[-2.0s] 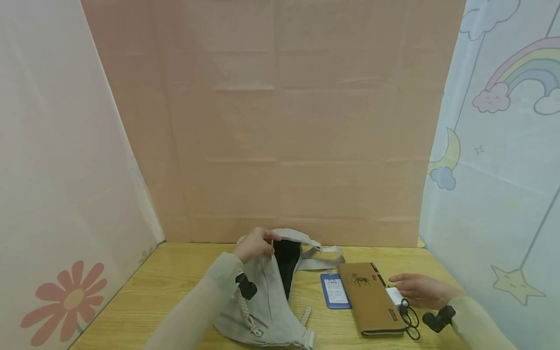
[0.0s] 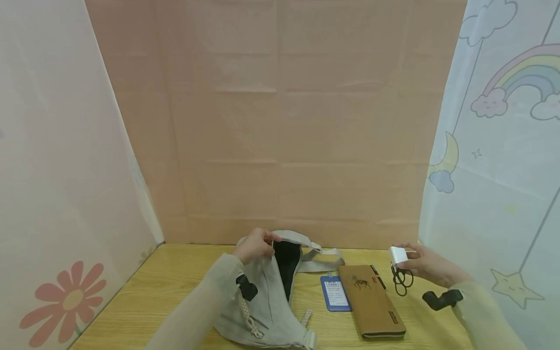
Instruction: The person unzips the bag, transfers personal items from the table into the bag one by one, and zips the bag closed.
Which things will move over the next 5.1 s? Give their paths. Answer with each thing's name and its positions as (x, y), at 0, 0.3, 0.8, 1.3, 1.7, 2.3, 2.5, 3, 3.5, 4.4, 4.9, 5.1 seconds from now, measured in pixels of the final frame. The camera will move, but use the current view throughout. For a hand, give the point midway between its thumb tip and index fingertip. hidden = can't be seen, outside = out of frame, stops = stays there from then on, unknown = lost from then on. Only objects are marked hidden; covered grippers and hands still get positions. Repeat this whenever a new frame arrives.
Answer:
white charger with black cable: (400, 262) (374, 249) (327, 254) (298, 265) (283, 262) hidden hidden hidden hidden hidden hidden hidden
right hand: (402, 259) (379, 245) (330, 249) (298, 261) (283, 263) (274, 273) (272, 278) (272, 278) (272, 283) (280, 269) (312, 252) (325, 246)

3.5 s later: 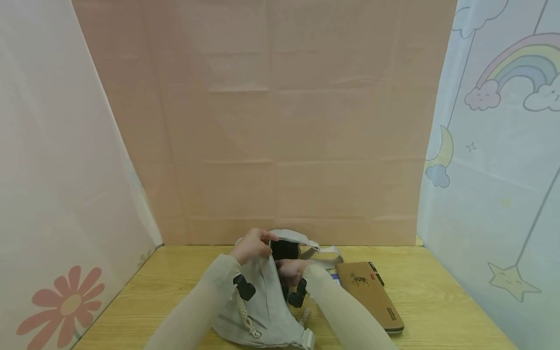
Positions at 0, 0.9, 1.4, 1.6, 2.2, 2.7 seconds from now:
light gray sling bag: (267, 295) (266, 295) (264, 294) (263, 295) (256, 282) hidden
left hand: (277, 249) (276, 249) (274, 249) (273, 250) (268, 242) unknown
right hand: (268, 282) (276, 268) (307, 250) (320, 245) (362, 230) unknown

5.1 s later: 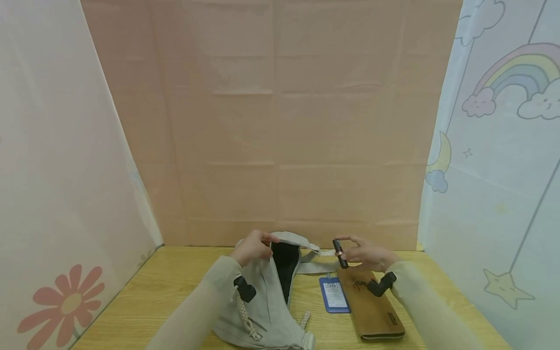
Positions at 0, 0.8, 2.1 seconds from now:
black lipstick tube: (340, 254) (285, 279) hidden
right hand: (345, 250) (289, 275) unknown

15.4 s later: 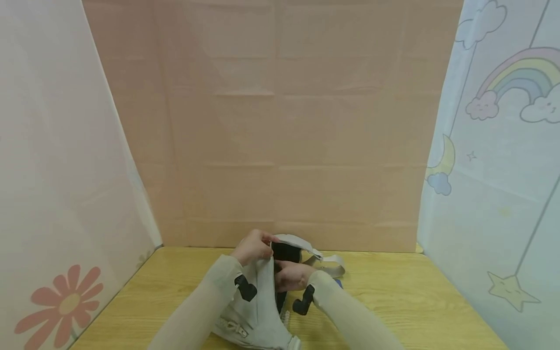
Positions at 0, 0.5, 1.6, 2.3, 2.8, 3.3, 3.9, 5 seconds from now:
blue ID card holder: (339, 284) (339, 284) (339, 284) (339, 284) (339, 284) (327, 295) stops
right hand: (271, 277) (281, 271) (342, 267) (347, 279) (347, 287) (342, 293) (342, 297) (340, 287)

